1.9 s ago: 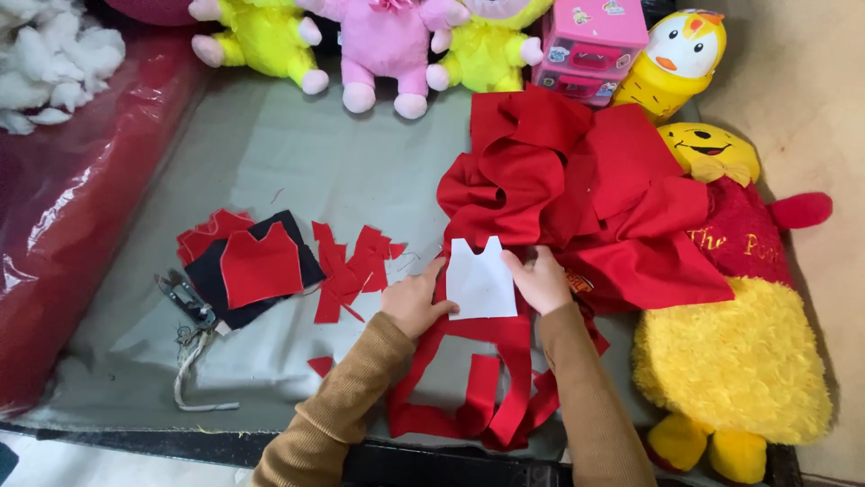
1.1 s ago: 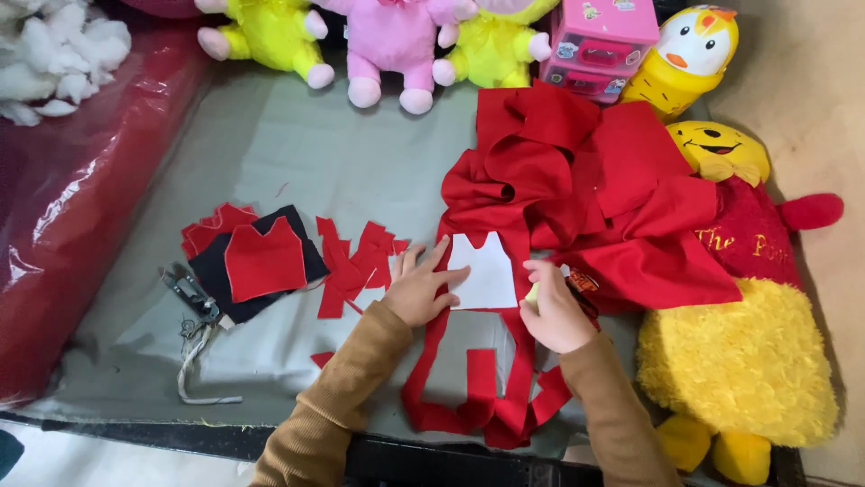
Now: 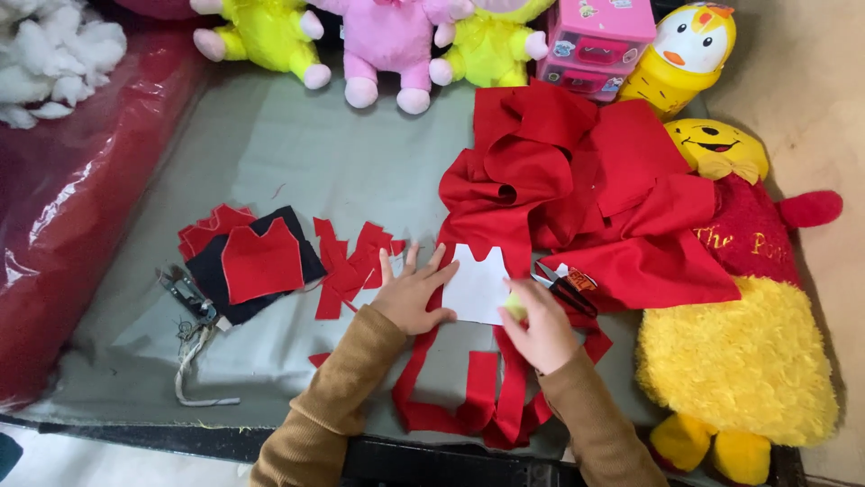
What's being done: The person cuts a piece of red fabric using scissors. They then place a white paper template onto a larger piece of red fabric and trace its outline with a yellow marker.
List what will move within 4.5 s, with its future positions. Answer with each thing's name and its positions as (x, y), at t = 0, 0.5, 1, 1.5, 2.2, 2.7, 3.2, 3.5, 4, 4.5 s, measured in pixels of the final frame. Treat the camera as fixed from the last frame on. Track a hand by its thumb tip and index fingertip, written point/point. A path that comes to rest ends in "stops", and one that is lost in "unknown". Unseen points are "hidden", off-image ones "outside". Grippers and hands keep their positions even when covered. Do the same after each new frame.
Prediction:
left hand: (458, 315)/(456, 264) (444, 294)/(459, 262) (453, 315)/(462, 271) (450, 307)/(464, 277) stops
right hand: (500, 310)/(500, 283) (491, 310)/(489, 289) (487, 309)/(481, 281) (506, 321)/(491, 284) (506, 320)/(508, 270) (502, 318)/(505, 273) (502, 316)/(509, 271) stops

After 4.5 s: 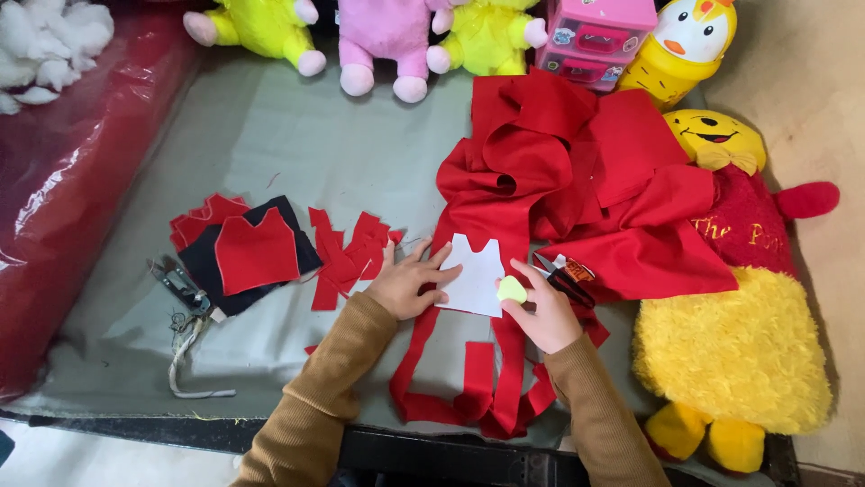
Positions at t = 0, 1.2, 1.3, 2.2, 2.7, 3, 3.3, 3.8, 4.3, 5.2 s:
yellow tailor's chalk marker: (511, 289) (510, 290) (511, 290) (526, 230) (527, 197) (532, 192) (554, 171) (506, 135) (504, 195) (516, 236)
left hand: (447, 296)/(461, 270) (443, 300)/(458, 274) (443, 302)/(459, 276) (491, 308)/(485, 275) (493, 306)/(488, 274) (494, 309)/(489, 274) (495, 307)/(489, 275) (494, 306)/(488, 274) (494, 307)/(491, 273) (495, 304)/(495, 270)
right hand: (500, 304)/(509, 260) (499, 304)/(507, 261) (501, 304)/(509, 262) (520, 234)/(529, 218) (521, 200)/(529, 198) (524, 195)/(534, 198) (548, 185)/(565, 148) (512, 140)/(502, 129) (499, 204)/(497, 206) (512, 242)/(520, 238)

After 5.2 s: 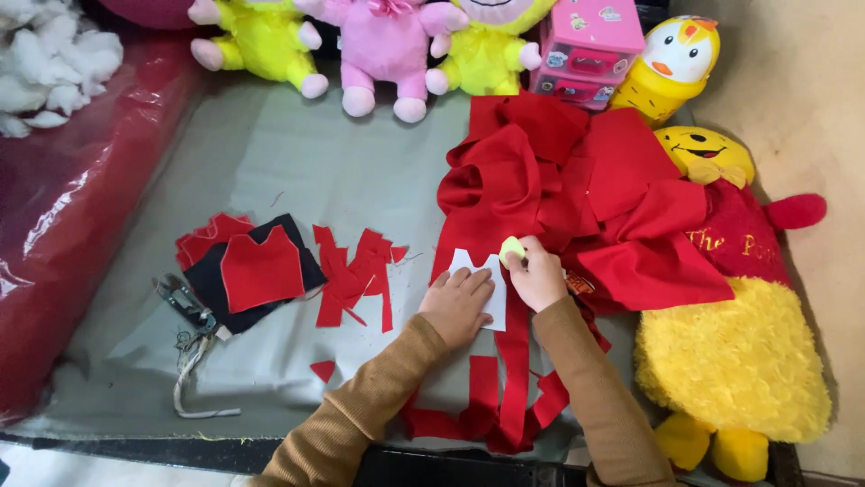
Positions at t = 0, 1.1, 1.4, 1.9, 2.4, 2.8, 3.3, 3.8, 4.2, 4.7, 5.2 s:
yellow tailor's chalk marker: (511, 250) (520, 252) (509, 252) (510, 253) (512, 253) (513, 260) (518, 277) (528, 273) (524, 276) stops
right hand: (508, 256)/(515, 252) (514, 258)/(529, 242) (504, 258)/(514, 253) (507, 259)/(517, 257) (505, 259)/(516, 260) (507, 265)/(513, 268) (515, 282)/(520, 289) (526, 282)/(533, 289) (515, 282)/(528, 287) stops

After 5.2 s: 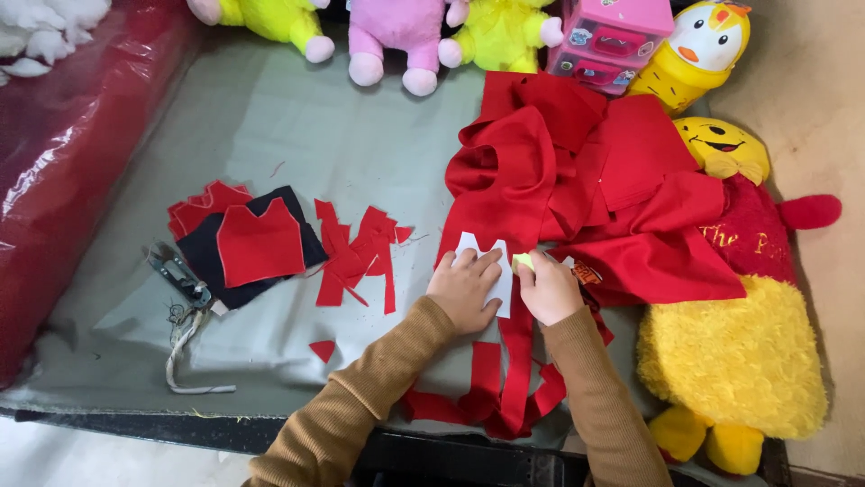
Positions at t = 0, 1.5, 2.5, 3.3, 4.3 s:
yellow tailor's chalk marker: (522, 262) (524, 272) (521, 299) (540, 265) (521, 237)
right hand: (520, 267)/(528, 267) (519, 275)/(529, 282) (515, 307)/(526, 313) (537, 271)/(546, 271) (520, 242)/(522, 239)

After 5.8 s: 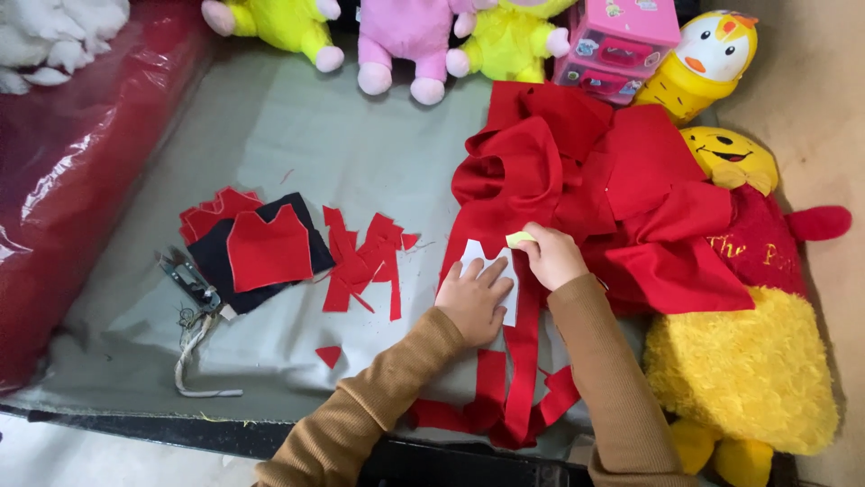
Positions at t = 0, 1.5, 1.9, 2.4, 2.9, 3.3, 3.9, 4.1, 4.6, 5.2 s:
yellow tailor's chalk marker: (519, 239) (484, 233) (497, 234) (492, 233) (490, 242) (491, 250) (514, 236) (509, 238) (509, 237) (499, 246)
right hand: (519, 243)/(525, 243) (486, 235)/(487, 231) (496, 241)/(501, 240) (489, 237)/(499, 236) (492, 250)/(499, 248) (499, 260)/(505, 256) (518, 246)/(521, 237) (508, 244)/(509, 239) (510, 240)/(505, 239) (499, 248)/(493, 246)

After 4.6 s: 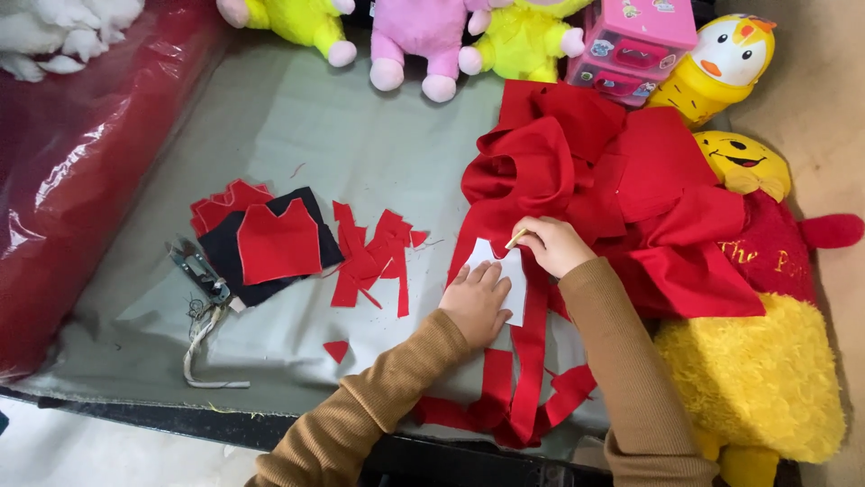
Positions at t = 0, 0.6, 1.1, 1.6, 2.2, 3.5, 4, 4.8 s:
white paper template: (496, 276) (495, 277) (496, 277) (494, 276) (496, 276) (482, 283) (472, 288) (479, 285)
yellow tailor's chalk marker: (516, 238) (506, 247) (505, 247) (502, 240) (512, 234) (486, 231) (474, 248) (483, 248)
left hand: (507, 313)/(503, 283) (507, 313)/(503, 281) (508, 314)/(505, 280) (508, 315)/(504, 283) (508, 314)/(506, 279) (514, 315)/(507, 292) (533, 326)/(516, 290) (518, 323)/(511, 298)
right hand: (517, 241)/(513, 240) (507, 249)/(500, 246) (505, 252)/(505, 251) (500, 248)/(509, 253) (510, 242)/(514, 235) (483, 243)/(494, 245) (467, 259)/(479, 264) (482, 258)/(489, 264)

